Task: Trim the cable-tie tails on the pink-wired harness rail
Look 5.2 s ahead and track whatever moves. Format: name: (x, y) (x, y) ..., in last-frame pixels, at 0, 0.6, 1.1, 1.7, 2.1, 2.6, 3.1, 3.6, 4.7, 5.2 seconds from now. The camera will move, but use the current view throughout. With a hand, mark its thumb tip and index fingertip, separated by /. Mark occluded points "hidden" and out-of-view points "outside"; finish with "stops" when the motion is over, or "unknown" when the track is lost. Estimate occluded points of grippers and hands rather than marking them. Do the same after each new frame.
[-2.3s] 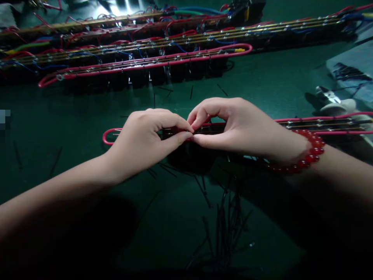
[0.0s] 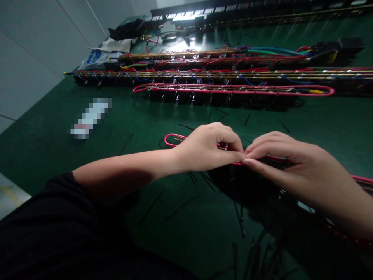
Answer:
black harness rail with pink wire loop: (274, 165) (280, 173) (280, 173) (264, 172) (271, 176) (272, 175) (277, 175) (267, 166) (269, 170) (271, 169)
left hand: (244, 156)/(240, 160) (245, 162)/(244, 167) (235, 184)/(232, 192) (231, 184)/(223, 184) (229, 184)/(225, 183) (229, 180)/(224, 178) (229, 183)/(227, 178) (234, 171)/(228, 146) (236, 171)/(230, 147) (236, 171)/(231, 148)
right hand: (243, 163)/(243, 163) (246, 165)/(250, 173) (241, 170)/(244, 177) outside outside unknown

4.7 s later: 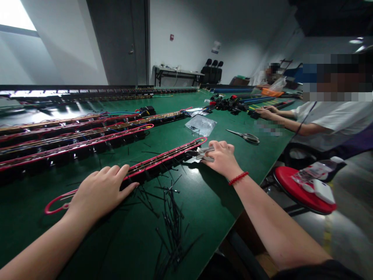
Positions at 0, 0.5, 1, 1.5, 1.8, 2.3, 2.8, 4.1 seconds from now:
white-handled cutting pliers: (202, 155) (201, 155) (200, 156) (199, 155) (209, 143) (197, 161) (194, 158) (192, 158)
right hand: (201, 159)/(207, 159) (203, 160)/(205, 158) (203, 161)/(205, 158) (199, 161)/(205, 159) (205, 149)/(206, 155) (196, 167)/(203, 164) (194, 164)/(201, 159) (192, 163)/(198, 160)

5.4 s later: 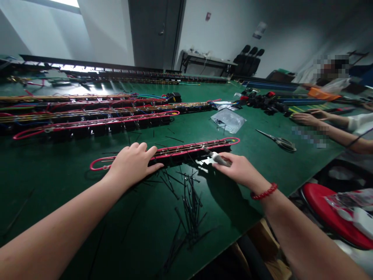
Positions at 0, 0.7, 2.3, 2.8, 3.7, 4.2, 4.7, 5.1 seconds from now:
white-handled cutting pliers: (216, 158) (201, 132) stops
grey-handled scissors: (279, 142) (279, 142) (279, 142) (279, 142) (266, 178) (233, 170) (216, 157) (222, 156)
right hand: (214, 163)/(214, 160) (200, 134)/(203, 132) (224, 157)/(225, 157) (271, 142)/(277, 139) (263, 180)/(275, 186) (225, 175)/(237, 176) (219, 165)/(232, 165) (226, 161)/(238, 164)

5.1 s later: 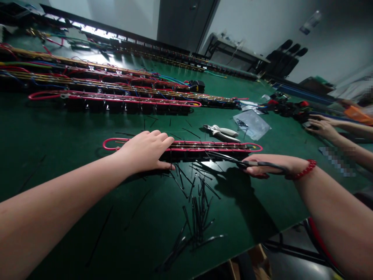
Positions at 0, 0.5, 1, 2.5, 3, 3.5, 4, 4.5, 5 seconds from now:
grey-handled scissors: (245, 164) (245, 165) (237, 162) (240, 163) (235, 174) (225, 172) (216, 170) (214, 172) (213, 180)
right hand: (246, 171)/(256, 175) (246, 170)/(257, 173) (240, 168)/(249, 171) (234, 172)/(249, 169) (233, 181)/(244, 189) (226, 170)/(233, 188) (219, 163)/(227, 186) (220, 165)/(226, 192) (220, 173)/(228, 202)

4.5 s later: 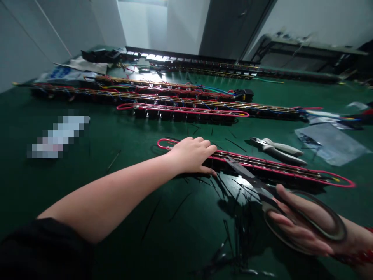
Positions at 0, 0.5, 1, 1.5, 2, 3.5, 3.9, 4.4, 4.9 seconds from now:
black harness rail with pink wire loop: (232, 162) (231, 163) (233, 161) (236, 162) (243, 162) (244, 160) (245, 159) (249, 156) (250, 155)
grey-handled scissors: (268, 196) (266, 205) (257, 140) (229, 141) (230, 137) stops
black cable tie: hidden hidden hidden hidden hidden (228, 182) (216, 147) (219, 151) (220, 150)
left hand: (216, 174)/(212, 151) (215, 172)/(212, 150) (215, 168)/(208, 150) (215, 167)/(206, 149) (211, 165)/(207, 147) (208, 164)/(207, 146) (214, 164)/(213, 142) (218, 152)/(208, 154) (215, 151)/(207, 155)
right hand: (276, 190)/(284, 226) (276, 200)/(287, 240) (257, 147)/(260, 146) (234, 145)/(228, 140) (221, 181)/(228, 178) (227, 177)/(227, 181) (225, 154)/(224, 152) (225, 151)/(221, 150) (229, 143)/(226, 143)

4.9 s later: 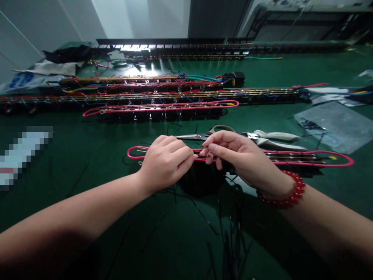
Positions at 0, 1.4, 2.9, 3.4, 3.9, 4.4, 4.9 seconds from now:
black harness rail with pink wire loop: (233, 159) (221, 159) (220, 158) (220, 158) (221, 158) (219, 158) (218, 157)
black cable tie: (199, 154) (181, 141) (176, 149) (177, 150) (177, 150) (173, 150) (173, 151)
left hand: (193, 156)/(186, 160) (159, 163)/(155, 152) (175, 151)/(173, 157) (177, 153)/(173, 158) (178, 152)/(170, 159) (173, 153)/(169, 158) (173, 152)/(170, 157)
right hand: (205, 147)/(205, 146) (183, 131)/(185, 126) (175, 151)/(174, 144) (176, 153)/(178, 148) (177, 151)/(179, 150) (176, 162)/(175, 153) (177, 153)/(176, 154)

